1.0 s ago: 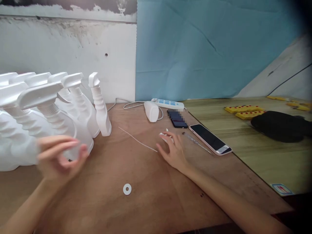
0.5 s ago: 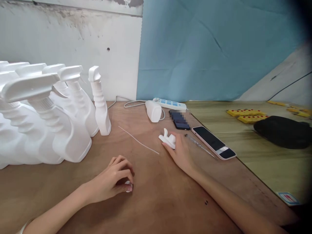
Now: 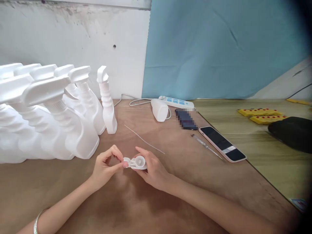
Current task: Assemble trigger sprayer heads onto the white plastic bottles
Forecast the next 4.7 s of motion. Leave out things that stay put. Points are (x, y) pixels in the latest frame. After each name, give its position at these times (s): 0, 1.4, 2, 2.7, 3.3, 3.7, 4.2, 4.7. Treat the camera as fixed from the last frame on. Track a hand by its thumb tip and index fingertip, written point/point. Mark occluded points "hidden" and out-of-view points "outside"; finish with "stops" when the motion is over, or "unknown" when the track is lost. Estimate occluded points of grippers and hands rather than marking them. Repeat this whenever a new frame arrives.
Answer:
white trigger sprayer head: (137, 163) (134, 170) (133, 170) (135, 167) (132, 170) (131, 169) (131, 165) (136, 153)
white ring gasket: (126, 161) (134, 169) (134, 168) hidden hidden hidden hidden hidden
thin plastic dip tube: (144, 140) (144, 140) (144, 140) (144, 140) (144, 140) (135, 133) (134, 136) (167, 135)
left hand: (128, 163)/(122, 164) (132, 174)/(136, 172) (133, 174)/(133, 173) (131, 171)/(134, 167) (131, 174)/(134, 170) (132, 175)/(134, 169) (128, 168)/(131, 159) (136, 158)/(137, 150)
right hand: (135, 167)/(134, 151) (134, 177)/(133, 173) (135, 176)/(135, 170) (135, 175)/(138, 161) (135, 179)/(134, 163) (150, 145)/(152, 143) (151, 144)/(151, 147) (154, 137)/(151, 137)

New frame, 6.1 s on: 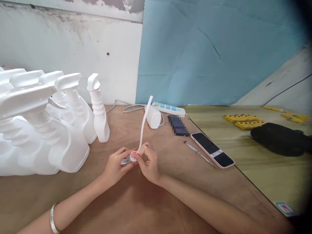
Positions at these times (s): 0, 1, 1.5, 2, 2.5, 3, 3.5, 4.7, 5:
white plastic bottle: (153, 117) (158, 110) (190, 99) (286, 68) (169, 132) (157, 137) (151, 140) stops
white trigger sprayer head: (130, 158) (127, 152) (127, 152) (128, 154) (129, 157) (116, 143) (110, 141) stops
thin plastic dip tube: (144, 122) (143, 120) (152, 124) (155, 133) hidden hidden hidden hidden hidden
left hand: (135, 162)/(137, 156) (130, 154)/(126, 150) (132, 156)/(129, 151) (133, 158)/(130, 153) (134, 160)/(134, 153) (121, 145)/(118, 142) (115, 141)/(113, 140) stops
right hand: (135, 154)/(139, 160) (160, 110)/(171, 108) unknown

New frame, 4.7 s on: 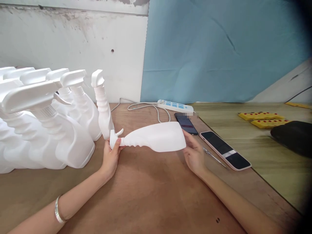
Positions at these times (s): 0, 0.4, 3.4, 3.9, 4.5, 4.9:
white plastic bottle: (157, 138) (157, 138) (93, 144) stops
white trigger sprayer head: (115, 138) (116, 139) (74, 94) stops
white plastic bottle: (105, 116) (105, 116) (105, 116) (128, 110) (196, 115) (206, 117)
white trigger sprayer head: (97, 79) (97, 79) (97, 79) (147, 74) outside hidden
right hand: (180, 143)/(180, 131) (180, 139)/(186, 145) (103, 101)/(114, 91) (146, 72)/(145, 74) (309, 30)/(302, 56) unknown

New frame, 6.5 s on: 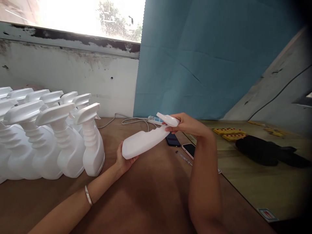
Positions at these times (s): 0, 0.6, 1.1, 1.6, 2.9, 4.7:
white plastic bottle: (143, 142) (150, 143) (146, 133) (147, 128) stops
white trigger sprayer head: (168, 120) (154, 116) (157, 130) (158, 137) (106, 189) (131, 173)
thin plastic dip tube: hidden (170, 148) (163, 167) (163, 178) (168, 188) (112, 174)
clear-handled screwdriver: (184, 158) (184, 158) (184, 158) (184, 158) (184, 158) (144, 187)
left hand: (125, 141)/(131, 142) (154, 171)/(145, 142) (147, 140)/(146, 134) (146, 133)/(145, 129) (113, 183)/(108, 187) (133, 163)/(138, 172)
right hand: (165, 130)/(163, 126) (151, 116)/(151, 116) (150, 129)/(149, 129) (152, 136)/(151, 135) (142, 174)/(150, 182) (143, 202)/(150, 208)

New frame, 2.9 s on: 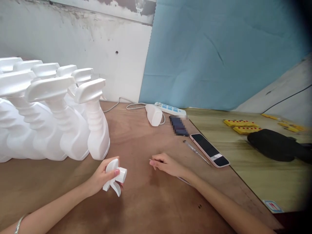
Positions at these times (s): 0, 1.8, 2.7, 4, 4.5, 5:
white trigger sprayer head: (115, 176) (139, 165) (139, 165) (143, 166) (138, 157) (158, 153)
thin plastic dip tube: (181, 179) (121, 162) stops
white ring gasket: hidden (141, 163) (142, 163) hidden (144, 172) (144, 172)
clear-handled screwdriver: (196, 151) (155, 180) (175, 162) (165, 155) (168, 160) (170, 143)
left hand: (121, 170)/(115, 173) (141, 151)/(146, 160) (142, 152)/(142, 164) (145, 166)/(145, 161) (140, 147)/(137, 149) (149, 160)/(147, 144)
right hand: (150, 162)/(157, 169) (154, 192)/(160, 197) (165, 160)/(170, 159) (156, 153)/(155, 159) (161, 155)/(157, 160) (160, 151)/(162, 148)

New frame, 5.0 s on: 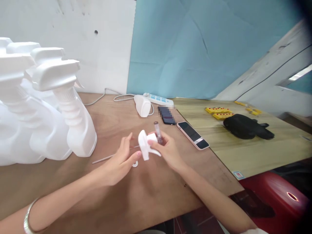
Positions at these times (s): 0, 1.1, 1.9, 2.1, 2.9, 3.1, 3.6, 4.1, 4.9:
white plastic bottle: (80, 128) (80, 128) (144, 118) (149, 129) (151, 144) (131, 140) (122, 113) (137, 103) (143, 103)
white trigger sprayer head: (56, 75) (56, 75) (211, 95) (208, 110) (202, 118) (210, 120) (217, 197) (178, 199) (174, 196)
thin plastic dip tube: hidden hidden hidden hidden hidden (185, 123) (163, 140) (146, 150) (149, 146)
white plastic bottle: (142, 105) (142, 105) (142, 105) (142, 105) (142, 105) (142, 105) (142, 105) (142, 105) (155, 110)
white trigger sprayer head: (147, 144) (163, 150) stops
clear-handled screwdriver: (158, 133) (180, 143) stops
left hand: (138, 152)/(135, 136) (123, 146)/(125, 136) (126, 140)/(109, 118) (129, 148)/(122, 125) (132, 159)/(131, 144) (109, 140)/(116, 146) (127, 121)/(115, 119) (144, 108)/(130, 105) (157, 109)/(161, 97)
right hand: (149, 141)/(150, 138) (134, 127)/(135, 115) (191, 84)/(189, 94) (191, 102)/(191, 109) (190, 112)/(188, 118) (201, 112)/(197, 118) (169, 191)/(169, 177) (148, 210)/(149, 194) (144, 197)/(150, 188)

